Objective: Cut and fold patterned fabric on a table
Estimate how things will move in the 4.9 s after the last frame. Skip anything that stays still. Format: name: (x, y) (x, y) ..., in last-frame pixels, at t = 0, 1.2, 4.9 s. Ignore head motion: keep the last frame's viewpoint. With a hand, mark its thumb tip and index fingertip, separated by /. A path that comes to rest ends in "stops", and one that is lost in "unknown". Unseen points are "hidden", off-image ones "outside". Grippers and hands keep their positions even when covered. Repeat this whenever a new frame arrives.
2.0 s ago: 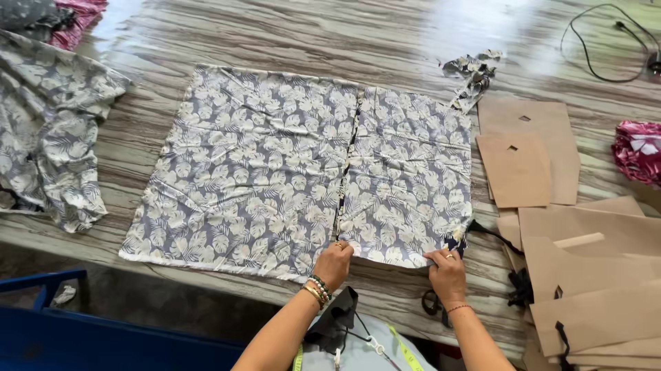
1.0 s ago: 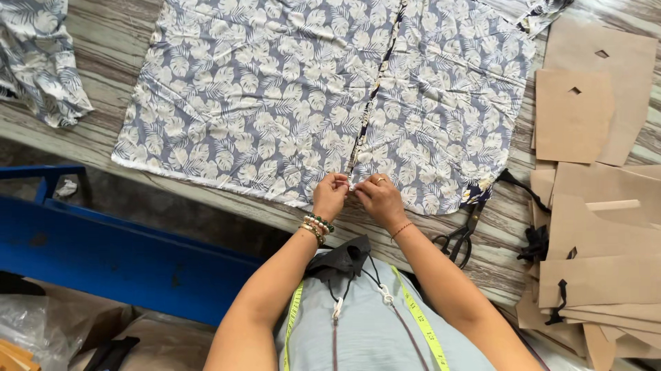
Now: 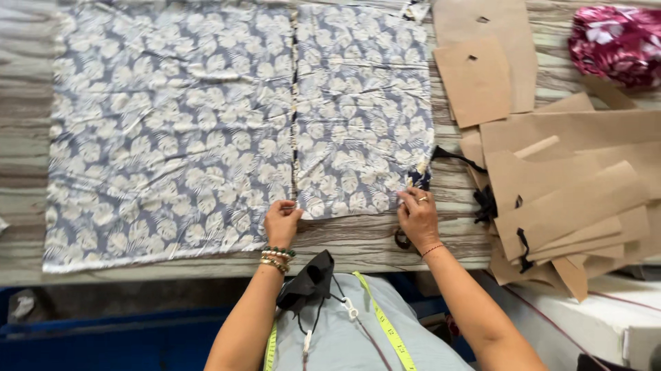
left hand: (301, 212)/(295, 206) (303, 223)/(297, 219) (298, 238)/(299, 233)
right hand: (404, 206)/(397, 195) (417, 191)/(426, 188) (298, 28)/(302, 12)

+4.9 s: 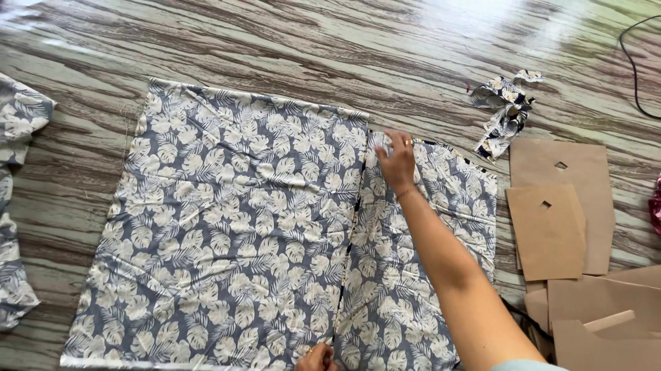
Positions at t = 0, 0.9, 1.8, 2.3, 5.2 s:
small leaf-print fabric piece: (418, 253) (418, 270) stops
left hand: (329, 365)/(331, 359) (276, 369)/(275, 362) (110, 342)/(78, 330) (111, 328)/(102, 325) (101, 316)/(99, 321)
right hand: (377, 147)/(385, 133) (383, 370)/(384, 366) (322, 368)/(331, 370) outside outside

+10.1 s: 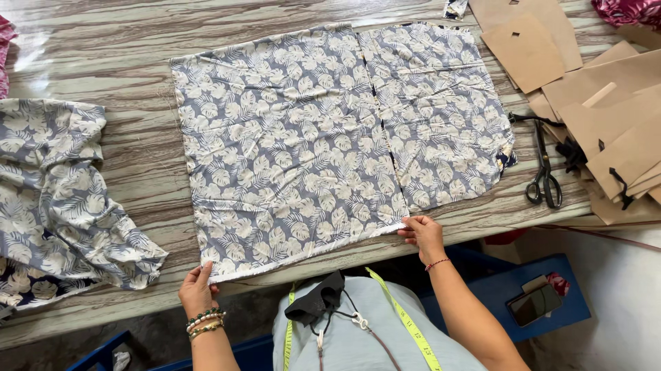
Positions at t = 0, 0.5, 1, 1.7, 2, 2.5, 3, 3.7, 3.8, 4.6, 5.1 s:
large leaf-print fabric piece: (287, 149) (288, 150) (268, 159) (257, 163) (253, 165) (251, 173) (239, 174) (239, 168) (245, 163) (263, 172) (269, 176)
left hand: (210, 262)/(207, 268) (209, 262)/(206, 269) (147, 257)/(142, 264) (229, 258)/(195, 269) (223, 265)/(200, 259) (203, 258)/(204, 268) (135, 259)/(120, 275) (288, 211)/(286, 201) (291, 224)/(290, 218) (382, 191)/(375, 181) (385, 178)/(378, 174)
right hand: (403, 218)/(409, 222) (403, 218)/(410, 222) (372, 255)/(368, 233) (354, 198)/(358, 187) (345, 194)/(343, 193) (353, 159)/(354, 160) (354, 117)/(359, 114) (364, 140)/(368, 140) (371, 140)/(370, 141) (530, 194)/(543, 186) (533, 195)/(554, 181)

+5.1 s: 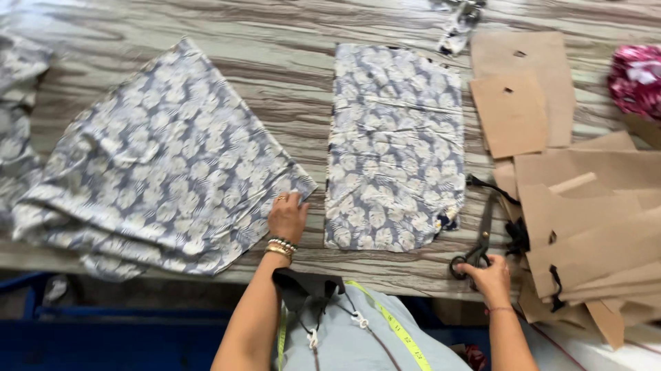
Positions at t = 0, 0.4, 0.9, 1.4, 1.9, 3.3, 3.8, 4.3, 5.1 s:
large leaf-print fabric piece: (174, 173) (170, 171) (164, 175) (163, 171) (163, 171) (167, 172) (165, 171) (163, 168) (161, 164)
black tailor scissors: (480, 245) (470, 265) (462, 265) (464, 267) (450, 263) (448, 272) (372, 247) (345, 234) (338, 219)
left hand: (306, 206)/(301, 199) (304, 199)/(301, 201) (296, 192)/(298, 198) (297, 192)/(298, 197) (297, 194)/(298, 198) (299, 194)/(301, 199) (300, 194)/(301, 200) (302, 196)/(301, 198) (314, 197)/(304, 187)
right hand: (457, 268)/(488, 258) (458, 277)/(461, 276) (470, 287)/(456, 273) (474, 290)/(457, 275) (442, 283)/(452, 276) (451, 291)/(447, 285) (382, 269)/(361, 255) (353, 239)/(344, 240) (351, 220)/(335, 225)

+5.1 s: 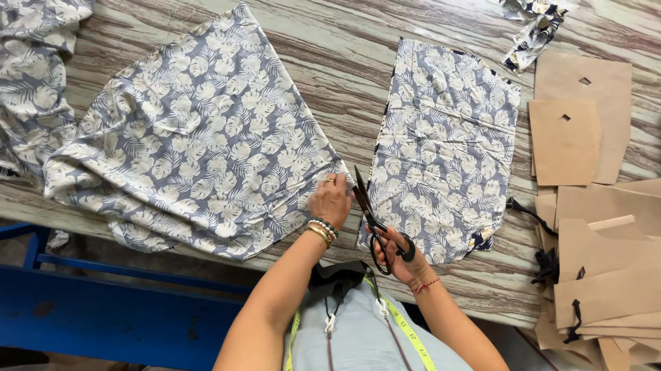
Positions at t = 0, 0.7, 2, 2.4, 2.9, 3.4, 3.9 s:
black tailor scissors: (375, 224) (372, 222) (342, 176) (330, 157) (318, 133) (304, 109) (293, 89)
left hand: (351, 196)/(342, 185) (346, 191)/(344, 192) (333, 209)/(333, 211) (326, 208)/(326, 210) (317, 208)/(319, 206) (310, 203)/(311, 204) (305, 206)/(305, 209)
right hand: (390, 228)/(371, 229) (380, 227)/(370, 228) (348, 177)/(346, 184) (332, 163)/(331, 169) (316, 140)/(322, 147) (303, 113)/(307, 122) (291, 88)/(295, 97)

